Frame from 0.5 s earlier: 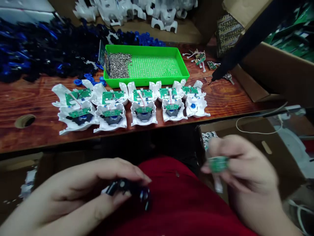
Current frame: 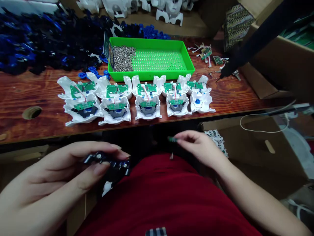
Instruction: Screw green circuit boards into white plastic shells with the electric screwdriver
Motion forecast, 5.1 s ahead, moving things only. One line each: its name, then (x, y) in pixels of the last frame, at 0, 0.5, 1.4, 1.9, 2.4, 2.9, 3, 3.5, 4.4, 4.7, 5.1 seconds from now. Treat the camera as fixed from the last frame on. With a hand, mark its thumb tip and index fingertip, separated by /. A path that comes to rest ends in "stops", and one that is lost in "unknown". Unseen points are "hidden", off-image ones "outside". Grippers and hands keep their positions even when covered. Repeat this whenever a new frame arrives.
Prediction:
small green circuit board: (172, 139) (208, 132) (182, 130) (177, 123) (171, 125) (167, 126) (165, 126) (169, 123) (169, 122) (183, 121) (214, 71)
black plastic bracket: hidden (116, 150) (175, 131) (170, 123) (165, 127) (161, 127) (159, 127) (170, 130) (172, 130) (183, 127) (209, 73)
right hand: (181, 150)/(179, 146) (213, 138)/(213, 128) (192, 138)/(192, 125) (190, 129)/(183, 121) (189, 130)/(178, 121) (184, 140)/(175, 124) (181, 145)/(175, 127) (176, 144)/(177, 119) (176, 141)/(177, 118) (192, 138)/(192, 116) (210, 84)/(217, 70)

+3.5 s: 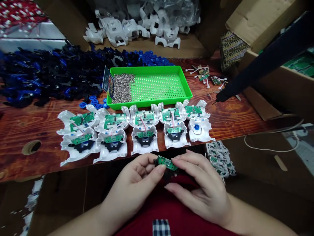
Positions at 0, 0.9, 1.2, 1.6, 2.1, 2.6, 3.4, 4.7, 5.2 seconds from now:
small green circuit board: (167, 163) (167, 160) (182, 162) (213, 105) (211, 115) (227, 144) (211, 172) (176, 171) (176, 166)
black plastic bracket: (168, 172) (170, 171) (182, 171) (209, 107) (208, 117) (223, 149) (212, 185) (175, 178) (175, 172)
white plastic shell with circuit board: (199, 122) (199, 122) (199, 122) (199, 122) (199, 122) (206, 152) (198, 163) (177, 158) (175, 155)
left hand: (168, 168)/(166, 168) (169, 165)/(165, 162) (180, 180)/(176, 158) (196, 181)/(196, 171) (205, 144)/(211, 149) (220, 179)/(223, 163) (212, 188)/(196, 133) (186, 173)/(179, 136) (184, 169)/(177, 138)
right hand: (175, 186)/(175, 162) (175, 181)/(175, 159) (193, 180)/(191, 159) (209, 119)/(216, 104) (209, 126)/(213, 112) (226, 158)/(229, 137) (217, 188)/(220, 166) (200, 189)/(187, 169) (206, 177)/(206, 160)

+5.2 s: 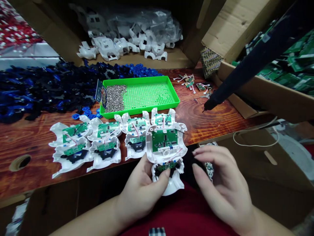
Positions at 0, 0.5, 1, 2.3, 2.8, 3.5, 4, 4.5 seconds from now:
small green circuit board: (167, 167) (173, 165) (179, 166) (188, 131) (182, 122) (169, 123) (169, 123) hidden
black plastic bracket: (165, 172) (172, 170) (179, 170) (188, 137) (183, 128) (171, 130) (171, 130) hidden
white plastic shell with circuit board: (166, 157) (174, 155) (181, 156) (188, 129) (182, 124) (170, 126) (174, 125) (174, 125)
dark blue electric screwdriver: (255, 60) (255, 60) (255, 60) (255, 60) (255, 60) (255, 60) (255, 60) (267, 30)
left hand: (173, 168)/(166, 140) (173, 172)/(175, 157) (173, 173)/(176, 152) (175, 158)/(175, 132) (178, 148)/(178, 124) (167, 153)/(162, 126) (175, 146)/(171, 126) (179, 146)/(174, 122)
right hand: (193, 173)/(191, 157) (182, 168)/(178, 155) (185, 168)/(183, 155) (195, 130)/(199, 133) (190, 125)/(192, 131) (178, 127)/(183, 133) (188, 121)/(187, 127) (225, 58)/(242, 38)

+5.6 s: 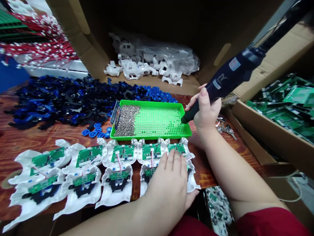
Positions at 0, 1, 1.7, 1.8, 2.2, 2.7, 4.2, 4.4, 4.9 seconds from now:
dark blue electric screwdriver: (226, 79) (233, 103) (221, 79) (221, 79) (220, 81) (222, 118) (218, 91) (217, 94) (215, 93)
right hand: (202, 90)/(200, 91) (230, 94)/(224, 96) (199, 88)/(197, 91) (199, 87)/(197, 91) (199, 87)/(199, 90) (236, 101)/(221, 107) (198, 94)/(199, 94) (195, 98)/(196, 97) (194, 100)/(194, 98)

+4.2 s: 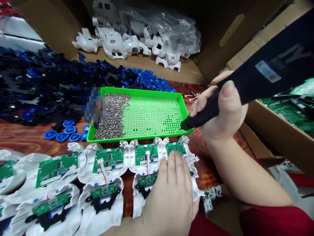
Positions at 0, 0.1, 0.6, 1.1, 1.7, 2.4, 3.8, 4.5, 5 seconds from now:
dark blue electric screwdriver: (255, 77) (249, 82) (246, 80) (232, 94) (207, 118) (250, 110) (283, 181) (264, 187) (262, 185)
left hand: (198, 191)/(185, 160) (199, 191)/(185, 160) (198, 188)/(186, 161) (199, 190)/(186, 163) (199, 189)/(186, 165) (200, 193)/(186, 165) (203, 216)/(203, 190) (196, 208)/(197, 185) (197, 206)/(198, 185)
right hand: (226, 81)/(222, 81) (217, 88)/(214, 86) (214, 90)/(212, 88) unknown

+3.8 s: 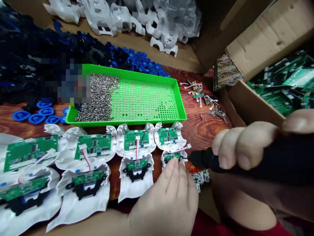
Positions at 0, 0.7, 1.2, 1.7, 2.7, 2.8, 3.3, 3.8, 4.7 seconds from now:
dark blue electric screwdriver: (270, 157) (251, 163) (249, 161) (270, 109) (237, 34) (237, 35) hidden hidden hidden
left hand: (190, 197)/(191, 175) (184, 191)/(186, 170) (184, 189)/(187, 170) (184, 189)/(187, 170) (184, 190)/(187, 169) (183, 189)/(187, 167) (184, 190)/(186, 169) stops

